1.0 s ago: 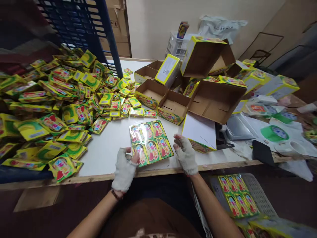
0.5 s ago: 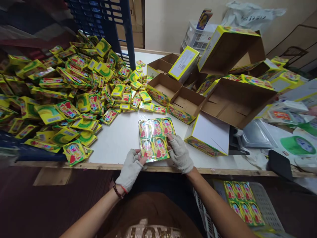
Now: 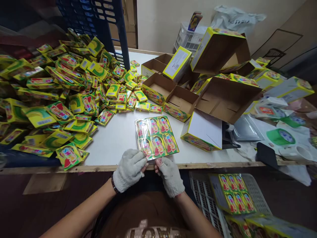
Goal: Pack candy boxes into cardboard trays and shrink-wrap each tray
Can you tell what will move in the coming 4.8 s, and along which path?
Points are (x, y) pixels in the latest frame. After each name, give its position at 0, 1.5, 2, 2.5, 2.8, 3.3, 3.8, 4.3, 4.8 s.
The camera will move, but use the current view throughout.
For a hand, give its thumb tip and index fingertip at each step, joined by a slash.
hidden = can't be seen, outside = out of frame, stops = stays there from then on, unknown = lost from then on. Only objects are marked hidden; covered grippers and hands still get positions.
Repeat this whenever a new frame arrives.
filled tray of candy boxes: (157, 138) (175, 137) (254, 196) (246, 184) (251, 188) (273, 197) (273, 197) hidden hidden
open yellow cardboard tray: (225, 99) (225, 99) (225, 99) (225, 99) (225, 99) (225, 99) (214, 91) (158, 147) (157, 138)
left hand: (146, 161)/(146, 164) (160, 157)/(163, 130) (202, 178)/(206, 163) (164, 157)/(162, 149) (186, 145)/(189, 138) (187, 135)/(182, 127) unknown
right hand: (156, 159)/(156, 166) (186, 176)/(178, 149) (259, 213)/(242, 202) (235, 187)/(246, 186) (219, 174)/(216, 165) (245, 128)/(246, 125) (230, 109)/(224, 113) (181, 158)/(175, 151) (157, 113)/(155, 110)

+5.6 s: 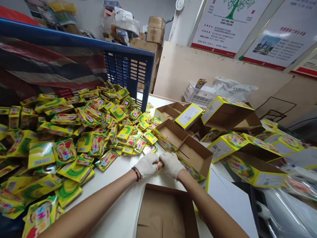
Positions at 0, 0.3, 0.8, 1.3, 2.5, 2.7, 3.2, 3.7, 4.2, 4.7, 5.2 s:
bunch of yellow-green candy boxes: (158, 165) (157, 168) (157, 168) (157, 170) (158, 159) (157, 159) (158, 158) (163, 160) (159, 157) (160, 155) (161, 158)
left hand: (156, 163)/(157, 162) (150, 139)/(153, 138) (153, 153)/(152, 153) (158, 151)/(154, 147) (154, 161)/(152, 160) (151, 154)/(151, 156) (153, 158)/(153, 151) (160, 152)/(158, 147) (156, 156)/(155, 148) (157, 153)/(155, 144) (151, 142)/(154, 140)
right hand: (162, 168)/(159, 162) (159, 170)/(160, 166) (163, 173)/(159, 167) (160, 174)/(158, 166) (153, 164)/(163, 150) (157, 169)/(162, 149) (156, 176)/(159, 149) (166, 182)/(167, 151) (160, 165)/(161, 150) (160, 173)/(162, 148) (163, 170)/(160, 151)

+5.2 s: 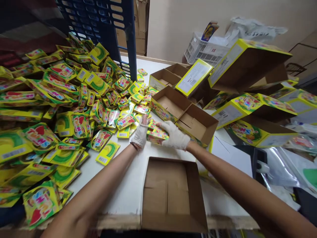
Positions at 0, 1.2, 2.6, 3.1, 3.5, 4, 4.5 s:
bunch of yellow-green candy boxes: (157, 133) (156, 195) (151, 206) stops
yellow-green candy box: (108, 153) (108, 153) (108, 153) (108, 154) (153, 176) (151, 183) (153, 190)
yellow-green candy box: hidden hidden hidden hidden hidden (71, 160) (147, 168)
left hand: (145, 115)/(150, 112) outside/(169, 216) (142, 191)/(141, 171) (113, 165)/(108, 155) (146, 197)/(154, 184) (65, 163)/(64, 156) (128, 181)/(127, 169)
right hand: (161, 143)/(157, 124) (159, 178)/(160, 174) (164, 199)/(162, 190) (162, 211)/(161, 195) (156, 181)/(152, 172) (155, 181)/(153, 179) (158, 169)/(158, 163)

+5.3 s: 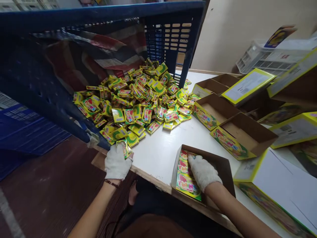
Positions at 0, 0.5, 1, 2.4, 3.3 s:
yellow-green candy box: (124, 149) (153, 162) (151, 171) (142, 162) (217, 192)
yellow-green candy box: (128, 150) (128, 150) (134, 154) (142, 157) hidden
left hand: (131, 151)/(123, 145) (147, 170)/(152, 156) (126, 150)/(132, 146) (138, 147)/(143, 143) (186, 192)/(186, 179)
right hand: (198, 163)/(190, 157) (162, 160)/(161, 153) (159, 168)/(156, 162) (145, 165)/(144, 155) (218, 193)/(212, 186)

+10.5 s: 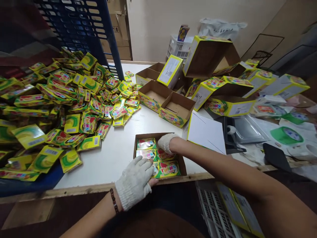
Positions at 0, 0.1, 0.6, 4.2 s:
yellow-green candy box: (89, 143) (89, 143) (106, 137) hidden
left hand: (155, 179)/(154, 175) (139, 169)/(142, 165) (110, 143)/(105, 135) unknown
right hand: (170, 157)/(164, 154) (169, 158)/(164, 155) (158, 151)/(157, 150) unknown

